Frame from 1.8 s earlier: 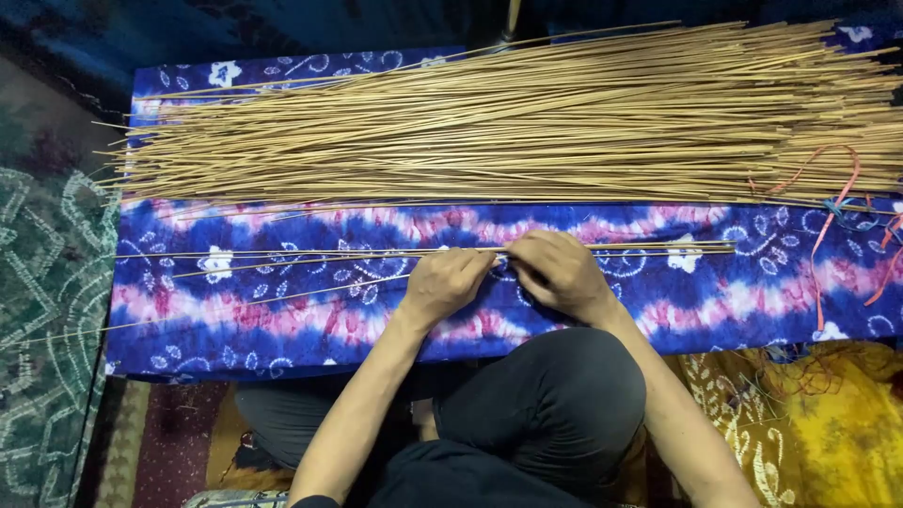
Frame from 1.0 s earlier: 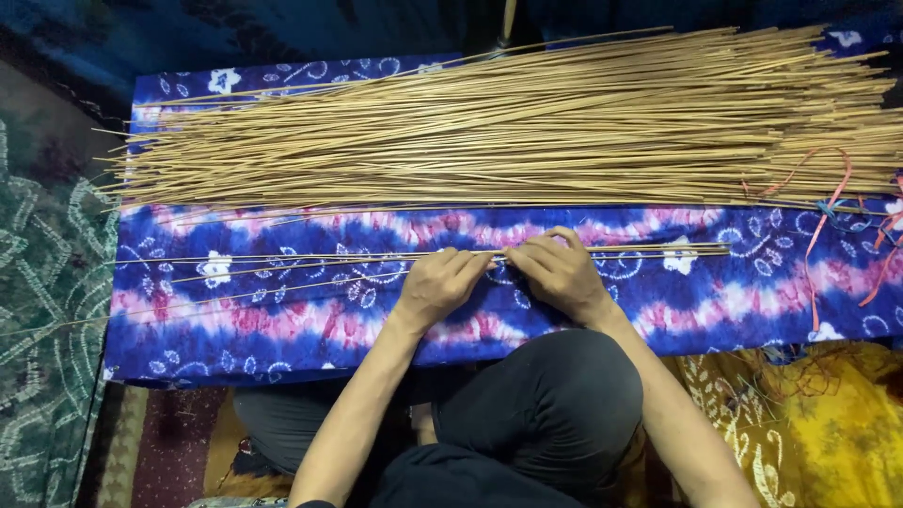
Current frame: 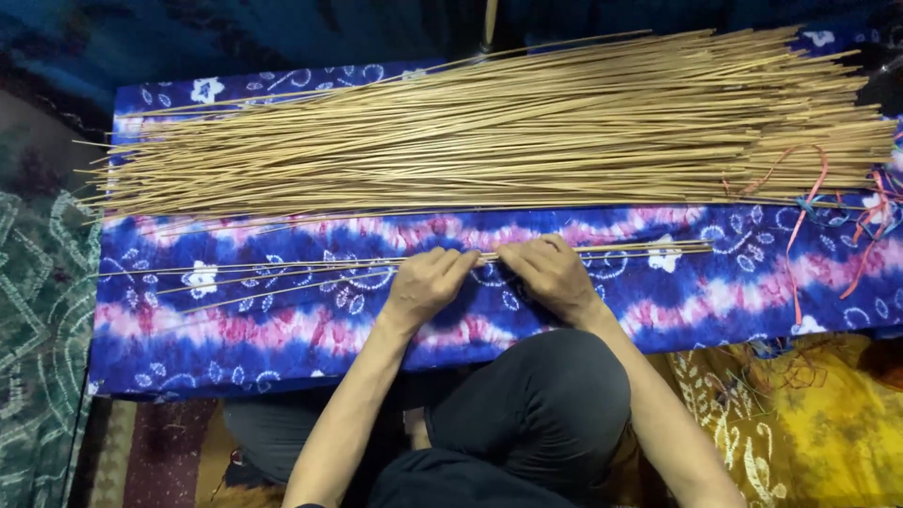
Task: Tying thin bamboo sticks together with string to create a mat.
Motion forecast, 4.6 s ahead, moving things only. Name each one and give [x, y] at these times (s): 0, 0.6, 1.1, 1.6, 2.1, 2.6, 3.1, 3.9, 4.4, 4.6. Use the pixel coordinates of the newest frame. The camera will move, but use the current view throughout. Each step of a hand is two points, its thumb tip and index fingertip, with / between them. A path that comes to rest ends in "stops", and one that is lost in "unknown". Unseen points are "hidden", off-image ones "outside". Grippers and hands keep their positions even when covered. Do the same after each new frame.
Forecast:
single thin bamboo stick: [388, 268] [414, 258] [425, 259] [438, 252] [450, 245] [477, 214] [492, 220] [525, 222] [556, 222] [580, 224]
left hand: [469, 256]/[472, 253] [470, 249]/[471, 247] [470, 250]/[469, 246] [471, 246]/[473, 241] [458, 241]/[465, 231] [450, 216]/[464, 207] [459, 219]/[466, 214] [442, 224]/[453, 217] [437, 225]/[451, 220] [457, 232]/[467, 228]
right hand: [514, 254]/[495, 248] [518, 248]/[506, 245] [517, 246]/[511, 240] [516, 242]/[513, 237] [530, 239]/[520, 232] [516, 219]/[506, 206] [509, 219]/[503, 216] [518, 227]/[510, 218] [522, 223]/[509, 215] [504, 229]/[493, 223]

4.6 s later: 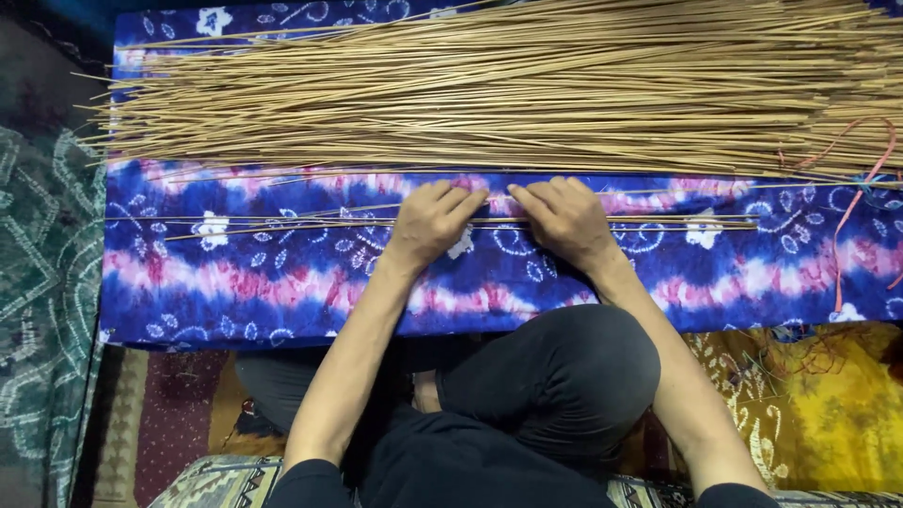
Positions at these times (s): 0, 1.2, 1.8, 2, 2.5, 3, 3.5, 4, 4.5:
single thin bamboo stick: [607, 193] [659, 200] [693, 204] [700, 210] [713, 214] [722, 222] [722, 220] [717, 222] [707, 218]
left hand: [473, 196]/[484, 192] [478, 196]/[486, 190] [474, 197]/[484, 191] [474, 198]/[485, 192] [467, 197]/[478, 190] [478, 202]/[487, 195] [469, 199]/[481, 192] [455, 192]/[465, 184] [479, 203]/[484, 195]

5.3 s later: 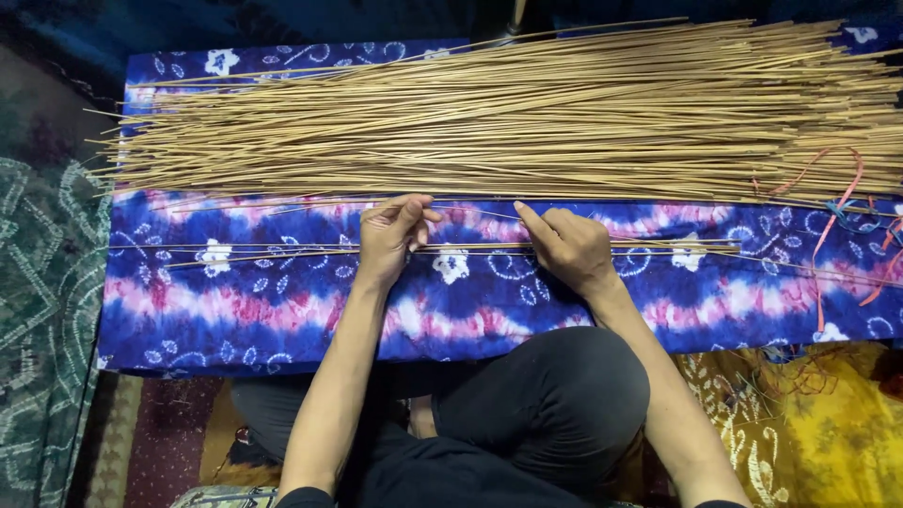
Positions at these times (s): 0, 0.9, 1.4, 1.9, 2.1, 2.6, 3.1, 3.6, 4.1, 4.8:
single thin bamboo stick: [663, 240] [614, 238] [596, 241] [576, 229] [559, 230] [544, 233] [530, 231] [507, 228] [491, 237] [466, 233]
left hand: [416, 200]/[427, 197] [454, 226]/[462, 226] [466, 234]/[473, 232] [458, 226]/[467, 224] [471, 236]/[480, 233] [469, 237]/[479, 237] [467, 237]/[474, 236] [457, 233]/[466, 230] [464, 240]/[471, 236] [453, 235]/[462, 233]
right hand: [533, 218]/[518, 204] [519, 225]/[502, 213] [529, 222]/[514, 210] [533, 221]/[520, 208] [527, 224]/[512, 213] [527, 229]/[514, 217] [525, 231]/[510, 219] [533, 226]/[518, 215] [526, 233]/[507, 224] [530, 230]/[514, 217]

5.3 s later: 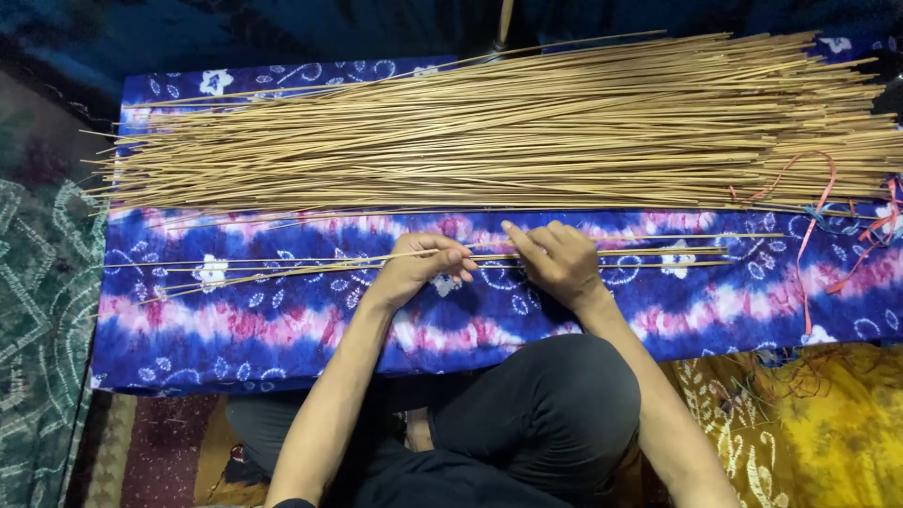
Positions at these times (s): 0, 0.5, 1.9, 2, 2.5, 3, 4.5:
single thin bamboo stick: [426, 251] [386, 246] [366, 243] [360, 259] [349, 265] [313, 264] [289, 271]
left hand: [459, 252]/[467, 250] [451, 242]/[460, 241] [451, 237]/[461, 235] [469, 249]/[477, 248] [479, 256]/[485, 255] [479, 255]/[486, 252] [485, 253]/[492, 253]

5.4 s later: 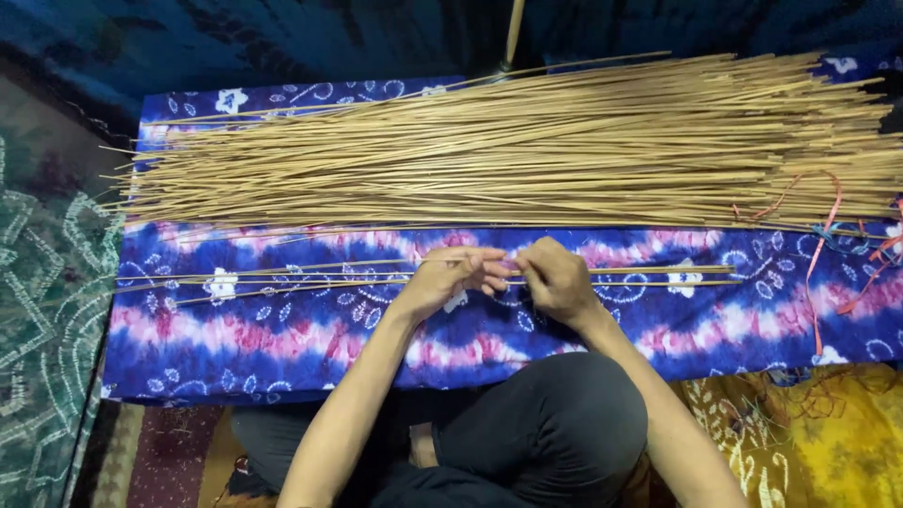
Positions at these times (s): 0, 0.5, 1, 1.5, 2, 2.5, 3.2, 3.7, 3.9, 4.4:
single thin bamboo stick: [261, 271] [288, 238] [323, 255] [358, 255] hidden hidden hidden hidden hidden hidden
small bundle of bamboo sticks: [437, 278] [437, 278] [437, 278] [437, 278] [449, 274] [450, 275] [451, 266] [418, 269] [420, 274] [406, 282]
left hand: [481, 252]/[502, 251] [444, 260]/[450, 248] [449, 249]/[460, 238] [463, 256]/[469, 254] [474, 278]/[470, 273] [475, 273]/[464, 271] [473, 269]/[465, 267] [460, 273]/[460, 268] [480, 277]/[474, 270] [500, 284]/[496, 282]
right hand: [519, 259]/[519, 266] [567, 231]/[561, 250] [511, 257]/[515, 242] [514, 267]/[520, 254] [506, 275]/[511, 267] [510, 270]/[522, 270] [539, 269]/[551, 263] [700, 247]/[663, 221] [751, 238]/[647, 221] [736, 246]/[648, 218]

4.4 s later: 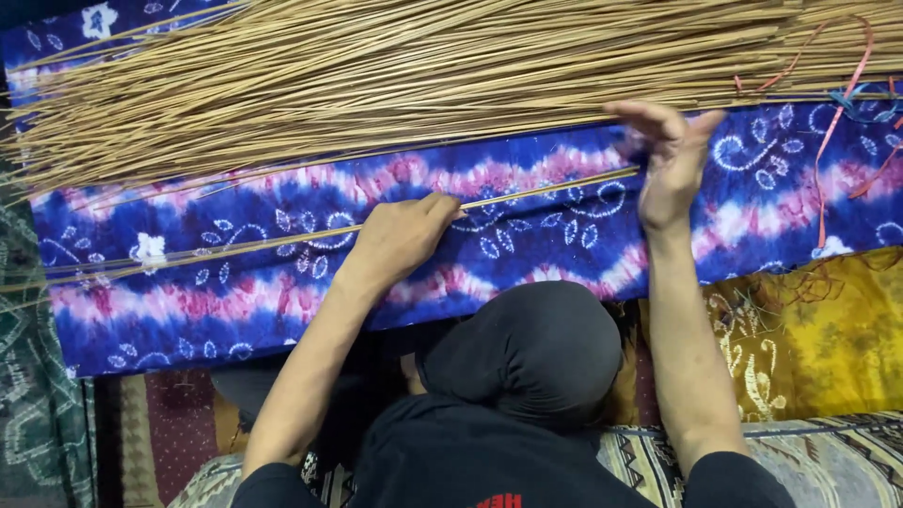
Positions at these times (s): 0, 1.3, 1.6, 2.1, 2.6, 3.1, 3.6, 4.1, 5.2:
small bundle of bamboo sticks: [339, 230] [362, 221] [358, 223] [368, 223] stops
single thin bamboo stick: hidden hidden hidden hidden hidden hidden [303, 106] [308, 130] [285, 209]
left hand: [453, 213]/[449, 211] [406, 210]/[410, 210] [407, 208]/[409, 211] [421, 181]/[417, 154] [410, 109]/[412, 112] [398, 96]/[402, 86] [378, 100]/[391, 94] [362, 114]/[376, 101] [430, 177]/[432, 176]
right hand: [726, 132]/[622, 107] [522, 187]/[502, 187] [515, 195]/[506, 193] [498, 184]/[494, 174] [483, 110]/[483, 105] [499, 93]/[498, 89] [517, 85]/[502, 77] [531, 91]/[516, 84] [480, 172]/[467, 171]

